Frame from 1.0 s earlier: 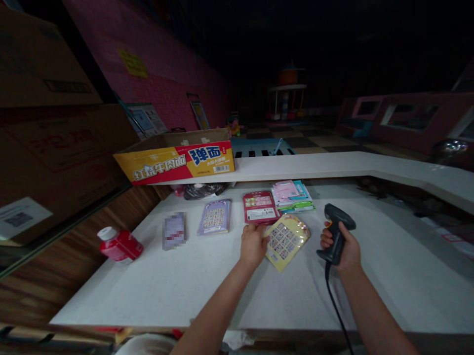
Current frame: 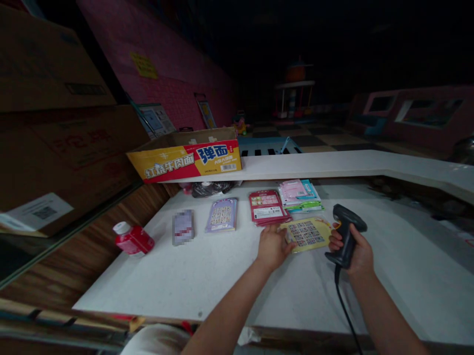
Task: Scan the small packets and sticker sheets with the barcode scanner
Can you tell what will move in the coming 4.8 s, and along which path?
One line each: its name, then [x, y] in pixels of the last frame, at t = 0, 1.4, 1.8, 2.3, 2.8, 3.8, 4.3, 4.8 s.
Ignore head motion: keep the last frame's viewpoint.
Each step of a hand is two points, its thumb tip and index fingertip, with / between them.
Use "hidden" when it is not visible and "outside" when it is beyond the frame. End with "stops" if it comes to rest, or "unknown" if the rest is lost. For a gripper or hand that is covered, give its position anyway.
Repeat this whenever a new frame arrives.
black barcode scanner: [347, 234] [344, 236] [332, 237] [285, 255] [286, 256] [349, 235] [358, 235] [357, 234]
purple sticker sheet: [222, 215] [219, 215] [228, 203] [227, 207] [227, 206] [265, 219] [307, 232] [308, 230]
left hand: [293, 243]/[288, 229] [214, 222]/[211, 222] [233, 221]/[229, 217] [233, 223]/[230, 218] [235, 222]/[231, 217] [253, 221]/[245, 217] [288, 223]/[283, 223] [300, 252]/[295, 239]
right hand: [347, 226]/[337, 226] [344, 228]/[334, 229] [327, 229]/[321, 232] [270, 258]/[275, 258] [272, 258]/[277, 262] [346, 227]/[339, 230] [358, 226]/[348, 228] [357, 226]/[347, 228]

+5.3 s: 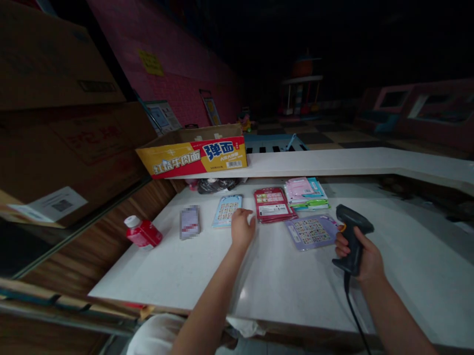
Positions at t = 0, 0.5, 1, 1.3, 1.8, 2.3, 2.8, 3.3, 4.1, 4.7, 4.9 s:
black barcode scanner: [353, 237] [350, 238] [351, 238] [351, 238] [343, 239] [300, 251] [297, 254] [331, 244] [364, 236] stops
light blue sticker sheet: [227, 209] [227, 209] [228, 209] [227, 212] [247, 200] [246, 203] [244, 203] [242, 203] [311, 233] [315, 228] [316, 228]
left hand: [254, 218]/[255, 213] [233, 219]/[217, 218] [230, 221]/[215, 217] [227, 217]/[221, 218] [247, 217]/[245, 211] [247, 219]/[246, 214] [247, 219]/[246, 214] [247, 218]/[244, 215] [295, 222]/[284, 217] [306, 254]/[296, 234] [305, 251]/[297, 234]
right hand: [352, 228]/[343, 231] [348, 229]/[339, 231] [349, 229]/[339, 231] [349, 229]/[339, 231] [338, 229]/[331, 232] [286, 251]/[288, 249] [283, 255]/[289, 260] [323, 236]/[317, 237] [368, 229]/[357, 230] stops

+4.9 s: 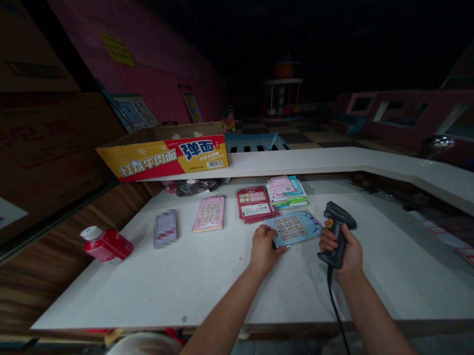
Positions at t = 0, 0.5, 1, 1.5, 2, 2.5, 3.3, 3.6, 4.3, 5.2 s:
black barcode scanner: [337, 232] [335, 235] [334, 236] [334, 236] [333, 236] [307, 238] [287, 255] [288, 253] [321, 237] [337, 232]
light blue sticker sheet: [293, 229] [274, 241] stops
pink sticker sheet: [210, 213] [210, 213] [210, 213] [211, 214] [222, 202] [237, 202] [235, 201] [235, 201] [236, 202] [289, 231]
left hand: [287, 250]/[279, 234] [234, 222]/[231, 216] [216, 226]/[200, 223] [209, 227]/[199, 221] [220, 218]/[218, 216] [232, 218]/[231, 218] [230, 220]/[230, 225] [232, 218]/[231, 220] [234, 218]/[232, 217] [272, 225]/[271, 221]
right hand: [340, 225]/[331, 225] [335, 229]/[325, 229] [335, 230]/[325, 230] [336, 230]/[326, 230] [334, 230]/[325, 231] [298, 231]/[297, 233] [272, 257]/[278, 261] [274, 255]/[280, 260] [320, 228]/[312, 231] [338, 225]/[330, 225]

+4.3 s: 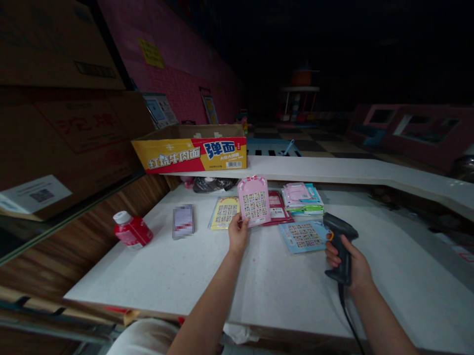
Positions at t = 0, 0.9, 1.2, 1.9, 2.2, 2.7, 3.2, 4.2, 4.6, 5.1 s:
black barcode scanner: [341, 246] [358, 243] [357, 243] [355, 246] [354, 247] [353, 246] [353, 247] [292, 258] [293, 258] [325, 248]
pink sticker sheet: [254, 201] [310, 235] [312, 233] [310, 238] stops
yellow sticker sheet: [224, 213] [224, 213] [224, 213] [224, 213] [224, 213] [226, 214] [236, 201] stops
left hand: [250, 217]/[248, 216] [287, 229]/[287, 224] [303, 260]/[296, 242] [274, 232]/[275, 226] [236, 221]/[225, 216] [228, 224]/[217, 218] [234, 212]/[230, 212] [236, 216]/[233, 215] stops
right hand: [340, 236]/[330, 239] [359, 236]/[349, 235] [359, 235]/[350, 236] [354, 238]/[346, 239] [353, 239]/[344, 239] [351, 240]/[344, 238] [351, 240]/[344, 241] [280, 260]/[284, 262] [279, 258]/[284, 262] [314, 240]/[311, 243]

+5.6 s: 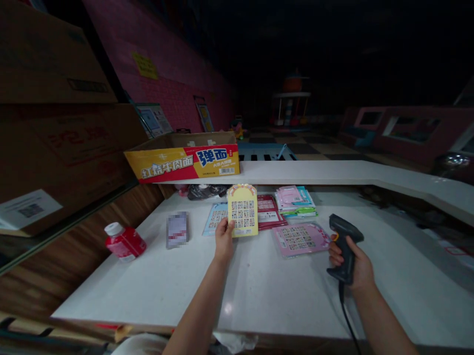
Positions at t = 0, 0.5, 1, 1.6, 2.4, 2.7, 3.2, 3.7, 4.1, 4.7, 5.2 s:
black barcode scanner: [345, 246] [351, 245] [351, 245] [350, 245] [346, 248] [346, 249] [346, 249] [328, 247] [289, 257] [295, 256] [341, 248]
yellow sticker sheet: [242, 210] [301, 233] [305, 235] [308, 233] [294, 241] stops
light blue sticker sheet: [216, 218] [216, 218] [216, 218] [216, 218] [216, 218] [221, 220] [223, 211] [239, 208] stops
left hand: [236, 220]/[237, 220] [286, 225]/[281, 227] [296, 261]/[287, 242] [294, 256]/[288, 243] [227, 230]/[208, 225] [222, 232]/[207, 227] [224, 223]/[221, 223] [235, 223]/[234, 223] stops
right hand: [343, 237]/[336, 239] [352, 236]/[342, 238] [352, 236]/[341, 238] [350, 235]/[341, 238] [345, 240]/[335, 242] [345, 241]/[336, 242] [344, 241]/[336, 242] [321, 238]/[316, 242] [277, 256]/[280, 257] [282, 252]/[286, 255] [338, 237]/[332, 241]

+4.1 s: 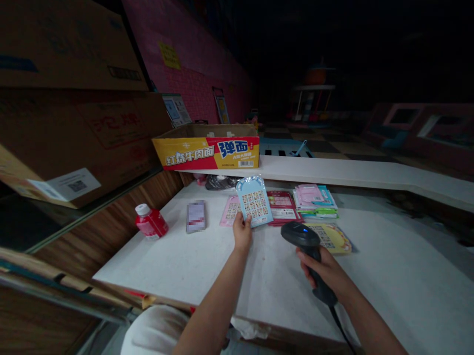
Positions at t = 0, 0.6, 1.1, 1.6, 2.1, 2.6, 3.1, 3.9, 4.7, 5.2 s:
black barcode scanner: [309, 254] [315, 255] [367, 253] [375, 252] [377, 251] [376, 251] [375, 252] [366, 254] [368, 255] [354, 252]
light blue sticker sheet: [254, 201] [254, 201] [257, 201] [313, 211] [329, 235] [333, 233] [335, 233] [326, 239] stops
pink sticker sheet: [230, 210] [230, 210] [230, 210] [230, 210] [230, 210] [230, 210] [230, 210] [230, 210] [246, 201] [260, 200]
left hand: [251, 215]/[249, 215] [251, 214]/[250, 214] [253, 215]/[250, 214] [286, 213]/[281, 209] [298, 227]/[296, 220] [310, 260]/[302, 239] [309, 254]/[302, 237] [246, 222]/[226, 213] [250, 213]/[243, 211] [258, 216]/[255, 212]
right hand: [297, 252]/[298, 253] [302, 249]/[304, 252] [364, 241]/[355, 244] [375, 241]/[366, 243] [378, 241]/[368, 242] [379, 241]/[367, 242] [375, 241]/[366, 243] [365, 247]/[355, 245] [366, 246]/[356, 245] [348, 243]/[340, 245]

